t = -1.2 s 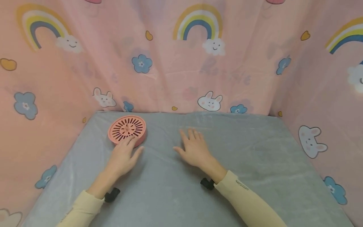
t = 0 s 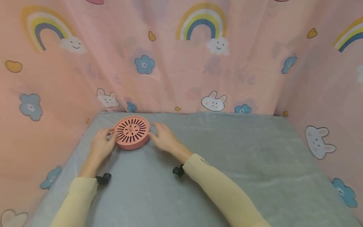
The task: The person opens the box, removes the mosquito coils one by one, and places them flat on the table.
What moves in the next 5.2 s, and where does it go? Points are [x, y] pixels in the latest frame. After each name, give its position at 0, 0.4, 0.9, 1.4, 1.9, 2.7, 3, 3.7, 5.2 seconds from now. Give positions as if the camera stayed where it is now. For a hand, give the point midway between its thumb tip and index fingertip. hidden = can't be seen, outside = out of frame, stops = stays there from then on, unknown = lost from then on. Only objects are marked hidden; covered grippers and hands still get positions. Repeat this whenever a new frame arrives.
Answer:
round pink box base: [132, 136] [132, 137] [132, 136] [136, 136] [147, 134] [173, 132] [183, 132] [193, 135] [193, 134]
pink slotted lid: [132, 130] [132, 130] [131, 131] [136, 130] [147, 127] [173, 126] [182, 127] [192, 130] [191, 131]
left hand: [121, 130] [124, 130] [125, 130] [129, 129] [140, 126] [166, 125] [175, 125] [186, 129] [186, 128]
right hand: [156, 127] [152, 129] [150, 129] [153, 129] [165, 127] [190, 126] [200, 126] [210, 131] [196, 123]

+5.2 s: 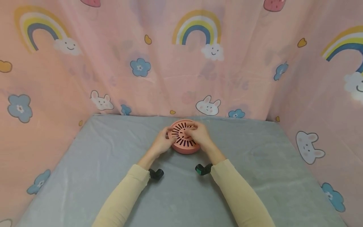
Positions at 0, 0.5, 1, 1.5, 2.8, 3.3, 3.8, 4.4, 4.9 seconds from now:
pink slotted lid: [185, 134] [185, 134] [186, 133] [194, 134] [220, 125] [218, 130] stops
right hand: [191, 126] [189, 128] [191, 127] [200, 127] [225, 119] [223, 123] [225, 125] [221, 121] [209, 121]

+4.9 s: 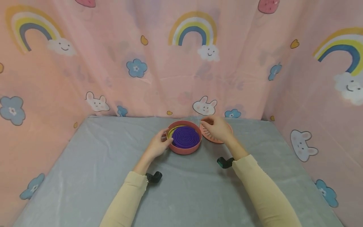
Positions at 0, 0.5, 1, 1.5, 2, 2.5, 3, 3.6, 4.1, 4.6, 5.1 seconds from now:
purple mosquito coil: [185, 137] [185, 137] [185, 137] [184, 137] [185, 136] [185, 136] [186, 135] [192, 131] [207, 131] [225, 134] [241, 137]
right hand: [206, 121] [191, 127] [182, 129] [183, 130] [185, 128] [188, 127] [190, 124] [199, 119] [213, 120] [232, 122] [250, 126]

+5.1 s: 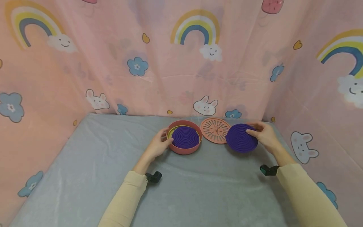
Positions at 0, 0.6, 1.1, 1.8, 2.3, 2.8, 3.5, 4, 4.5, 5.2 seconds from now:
purple mosquito coil: [242, 138] [249, 142] [248, 143] stops
right hand: [250, 127] [258, 131] [256, 133] [257, 130] [244, 127] [223, 121] [198, 120] [188, 123] [184, 125] [185, 126]

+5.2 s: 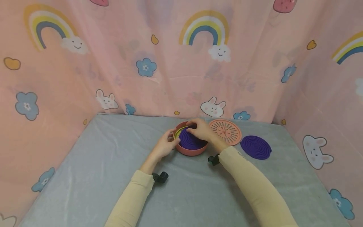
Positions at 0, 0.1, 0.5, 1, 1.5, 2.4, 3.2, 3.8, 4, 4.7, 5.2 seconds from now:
purple mosquito coil: [193, 138] [193, 138] [193, 137] [193, 137] [194, 134] [219, 136] [257, 148] [279, 162] [283, 165] [285, 169] [285, 169]
right hand: [192, 127] [192, 127] [194, 126] [196, 127] [200, 121] [225, 123] [265, 135] [286, 149] [290, 152] [292, 153] [271, 142]

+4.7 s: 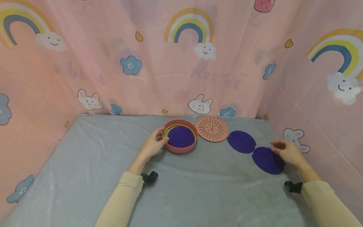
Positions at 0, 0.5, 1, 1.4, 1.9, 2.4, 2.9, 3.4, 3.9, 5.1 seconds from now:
right hand: [274, 145] [255, 136] [230, 132] [215, 129] [197, 128] [184, 130] [178, 128] [179, 129] [180, 129] [183, 122]

